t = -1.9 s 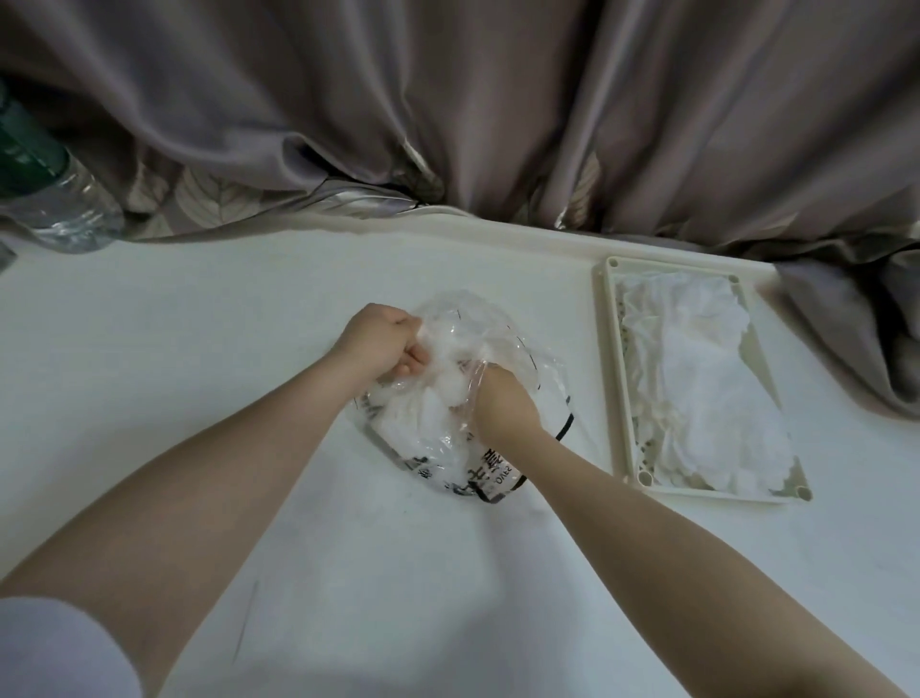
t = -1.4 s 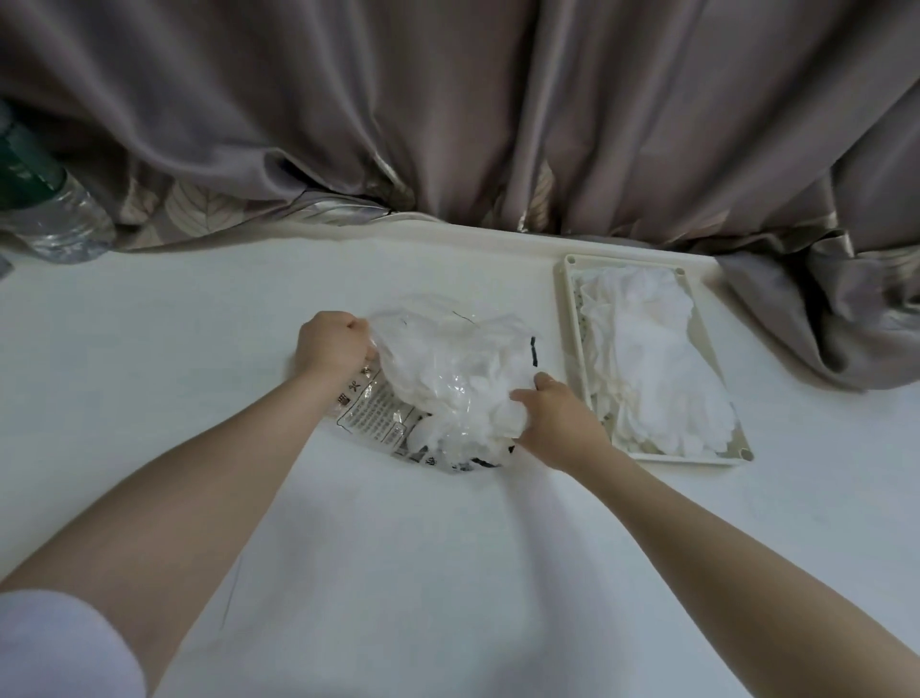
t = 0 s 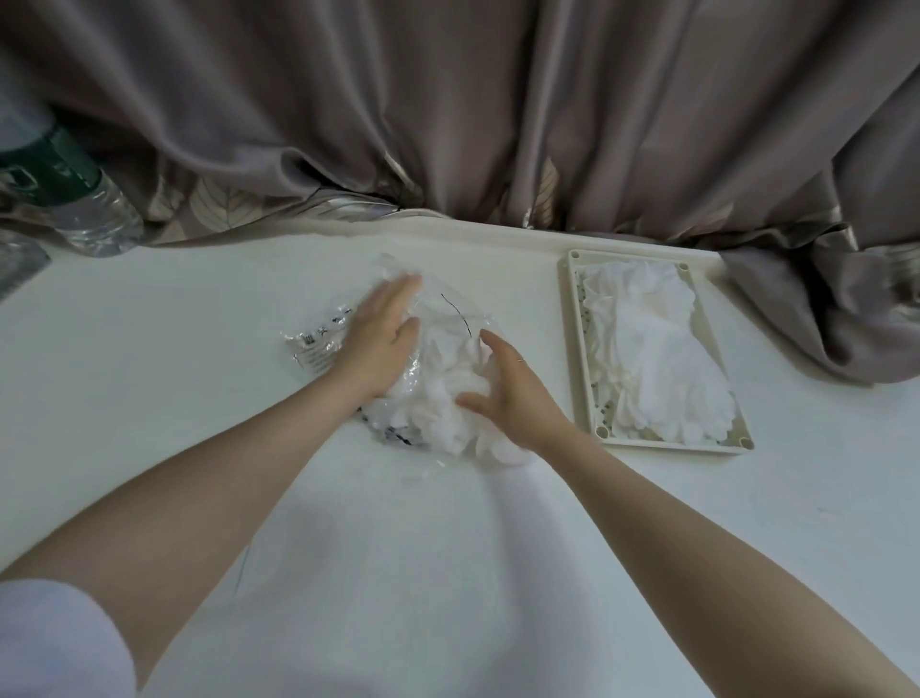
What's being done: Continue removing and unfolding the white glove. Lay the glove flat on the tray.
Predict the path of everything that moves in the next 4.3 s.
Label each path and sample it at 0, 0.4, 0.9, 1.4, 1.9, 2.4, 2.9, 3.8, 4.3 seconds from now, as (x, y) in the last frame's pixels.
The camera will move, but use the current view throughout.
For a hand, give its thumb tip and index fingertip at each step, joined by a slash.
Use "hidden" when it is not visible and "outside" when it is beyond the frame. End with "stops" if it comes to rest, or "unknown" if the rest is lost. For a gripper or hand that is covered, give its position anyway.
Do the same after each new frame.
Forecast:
clear printed plastic bag: (367, 345) (347, 328) stops
white disposable glove: hidden (486, 386) (504, 345) (507, 347) (518, 365) (510, 372) (480, 344) (704, 370) (776, 401)
left hand: (415, 315)/(410, 277) (485, 406)/(479, 350) (471, 358)/(457, 322) (496, 420)/(528, 377) (471, 397)/(459, 377) (486, 325)/(474, 350) (443, 263)/(453, 286) (675, 387)/(688, 319) (769, 354)/(793, 363)
right hand: (458, 395)/(481, 333) (478, 353)/(478, 355) (559, 302)/(544, 306) (532, 317)/(542, 323) (572, 330)/(548, 317) (558, 301)/(537, 313) (495, 404)/(524, 408) (732, 344)/(737, 371) (845, 315)/(813, 355)

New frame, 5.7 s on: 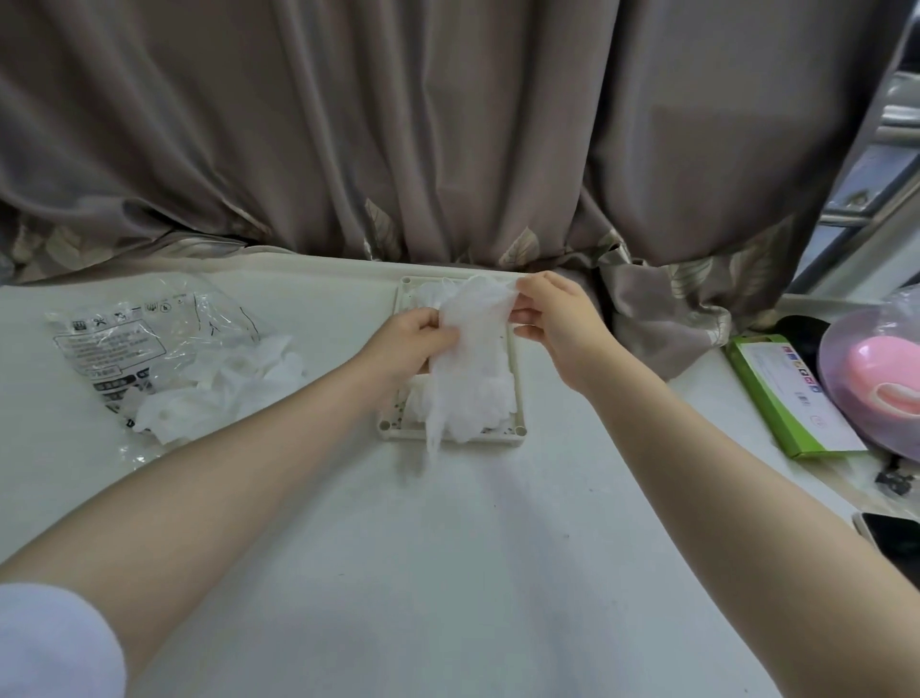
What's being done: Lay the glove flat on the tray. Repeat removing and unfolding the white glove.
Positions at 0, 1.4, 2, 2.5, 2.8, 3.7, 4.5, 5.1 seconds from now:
white disposable glove: (467, 360) (456, 358) (461, 356) (466, 335) (463, 345) (463, 349) (447, 342) (447, 342)
left hand: (456, 336)/(463, 334) (450, 345)/(466, 325) (442, 348)/(452, 350) (458, 301)/(459, 291) (446, 308)/(434, 286) (442, 339)/(454, 301) (456, 322)/(460, 296) (265, 379)/(273, 375)
right hand: (514, 284)/(514, 293) (469, 337)/(478, 333) (500, 304)/(495, 313) (490, 294)/(493, 280) (474, 294)/(494, 287) (480, 337)/(481, 326) (442, 424)/(468, 348) (310, 414)/(332, 394)

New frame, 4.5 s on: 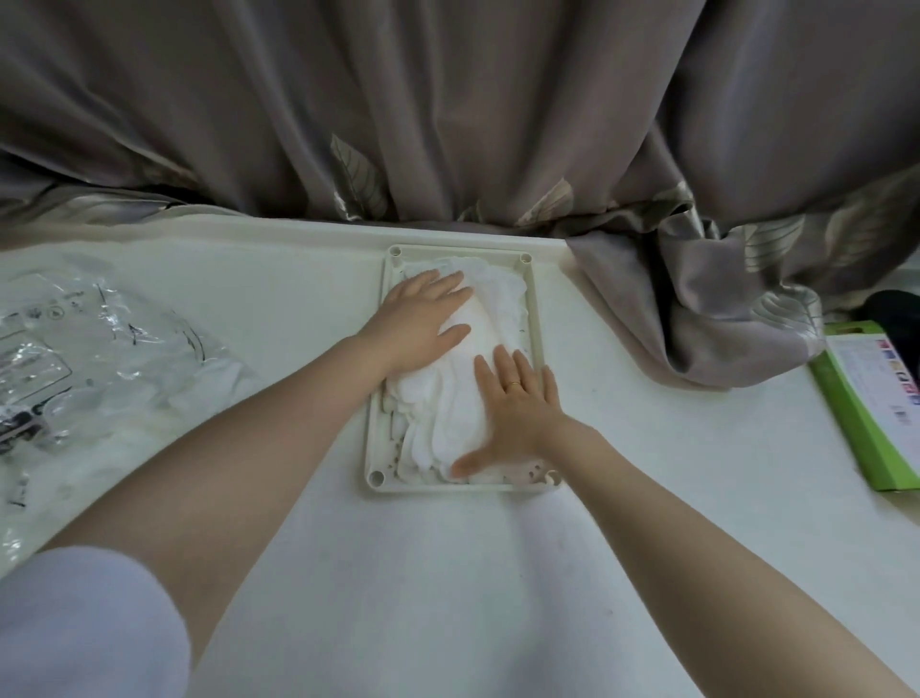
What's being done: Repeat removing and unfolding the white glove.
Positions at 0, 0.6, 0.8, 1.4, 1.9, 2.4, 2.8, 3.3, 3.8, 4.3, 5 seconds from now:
white disposable glove: hidden (262, 466) (283, 481) (203, 464) (325, 554) (465, 552) (530, 661) (495, 460) (452, 437) (462, 368) (452, 359)
left hand: (467, 324)/(471, 282) (201, 443)/(218, 419) (213, 525)/(263, 439) (197, 464)/(207, 414) (358, 443)/(397, 423) (463, 416)/(453, 431) (501, 472)/(471, 475) (479, 354)/(453, 361) (417, 290)/(397, 266) (433, 328)/(440, 291) (475, 361)/(449, 336)
right hand: (451, 468)/(482, 354) (276, 467)/(305, 431) (292, 467)/(320, 473) (302, 425)/(293, 392) (381, 409)/(398, 411) (529, 457)/(533, 465) (604, 494)/(642, 529) (531, 378)/(555, 326) (476, 360)/(456, 373) (475, 328)/(465, 274) (473, 325)/(462, 277)

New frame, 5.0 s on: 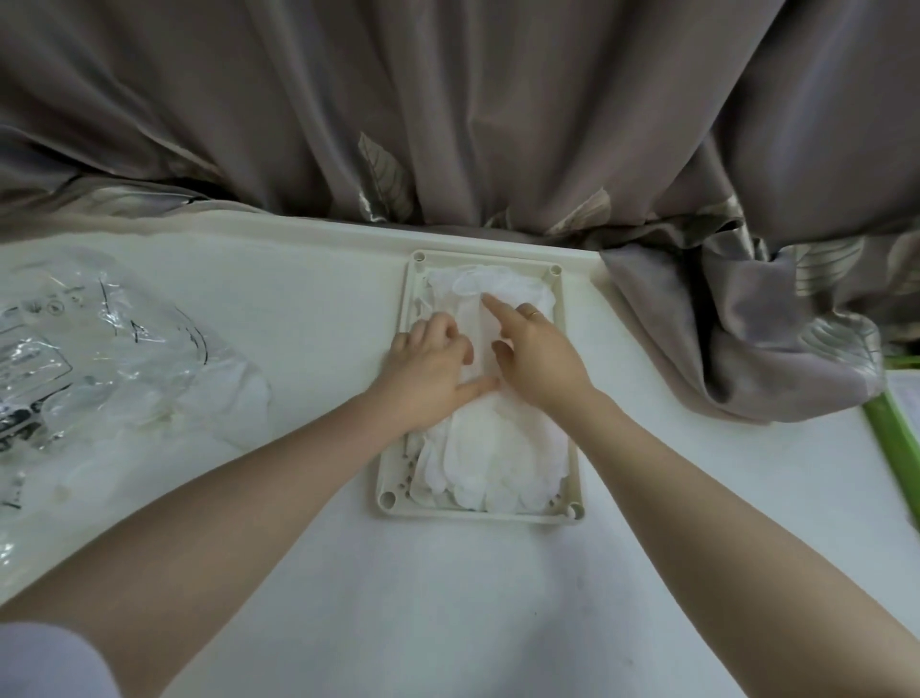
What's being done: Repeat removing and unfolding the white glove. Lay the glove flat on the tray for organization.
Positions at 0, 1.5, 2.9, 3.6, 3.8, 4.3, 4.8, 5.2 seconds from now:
white disposable glove: hidden (173, 558) (497, 442) (491, 386) (484, 387) stops
left hand: (496, 379)/(469, 349) (216, 485)/(226, 433) (506, 374)/(543, 368) (457, 283)/(437, 243) (473, 330)/(485, 320) (454, 312)/(466, 277) (238, 374)/(279, 380) (172, 535)/(221, 460)
right hand: (496, 340)/(487, 289) (220, 560)/(275, 485) (519, 375)/(500, 352) (508, 318)/(521, 299) (497, 362)/(514, 315) (451, 439)/(514, 342) (339, 449)/(327, 414) (201, 566)/(252, 502)

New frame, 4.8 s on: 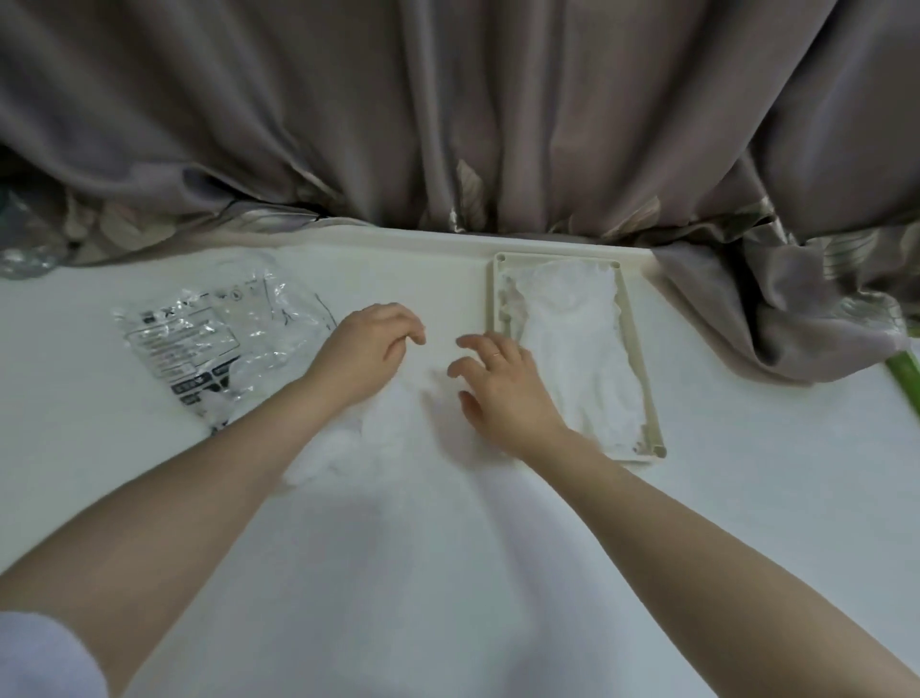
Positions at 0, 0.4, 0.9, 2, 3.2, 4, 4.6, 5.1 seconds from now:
white disposable glove: hidden (363, 443) (343, 421) (591, 402) (630, 339) (661, 385) (690, 426) (604, 401)
left hand: (399, 337)/(418, 346) (338, 472)/(372, 412) (347, 429)/(354, 411) (511, 351)/(545, 353) (590, 329)/(597, 340) (652, 338)/(658, 333) (714, 341)/(717, 359) (623, 323)/(646, 336)
right hand: (467, 400)/(457, 372) (354, 501)/(384, 454) (368, 426)/(357, 423) (734, 430)/(700, 388) (714, 275)/(711, 278) (680, 314)/(692, 328) (686, 311)/(681, 341) (636, 384)/(608, 303)

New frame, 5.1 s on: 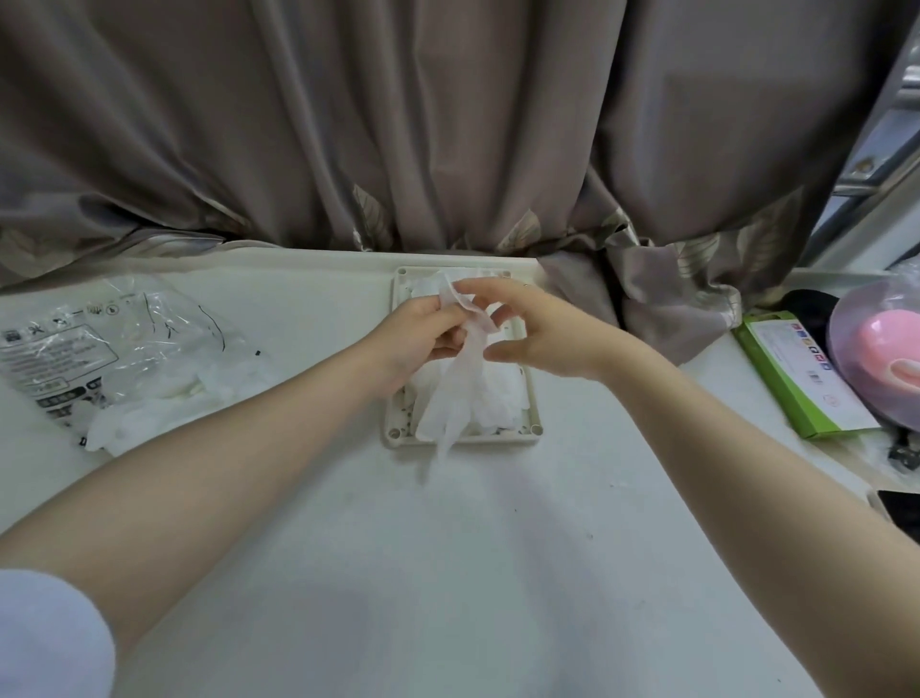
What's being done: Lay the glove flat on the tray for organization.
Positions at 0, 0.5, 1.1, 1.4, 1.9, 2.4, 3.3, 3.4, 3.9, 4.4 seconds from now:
white disposable glove: (460, 374) (454, 356) (476, 323) (495, 343) (475, 345) (460, 348) (510, 362) (511, 363) (485, 361) (468, 358)
left hand: (470, 305)/(490, 315) (443, 279)/(472, 307) (464, 307)/(476, 307) (475, 293)/(512, 301) (474, 300)/(469, 294) (470, 297)/(494, 282) (472, 291)/(477, 343) (491, 325)/(489, 337) (474, 315)/(485, 324) (451, 331)/(454, 299)
right hand: (481, 354)/(451, 287) (486, 296)/(503, 306) (518, 272)/(505, 282) (459, 287)/(464, 281) (497, 309)/(474, 302) (476, 327)/(467, 283) (492, 303)/(476, 301) (488, 310)/(471, 307) (500, 334)/(476, 310) (496, 327)/(485, 292)

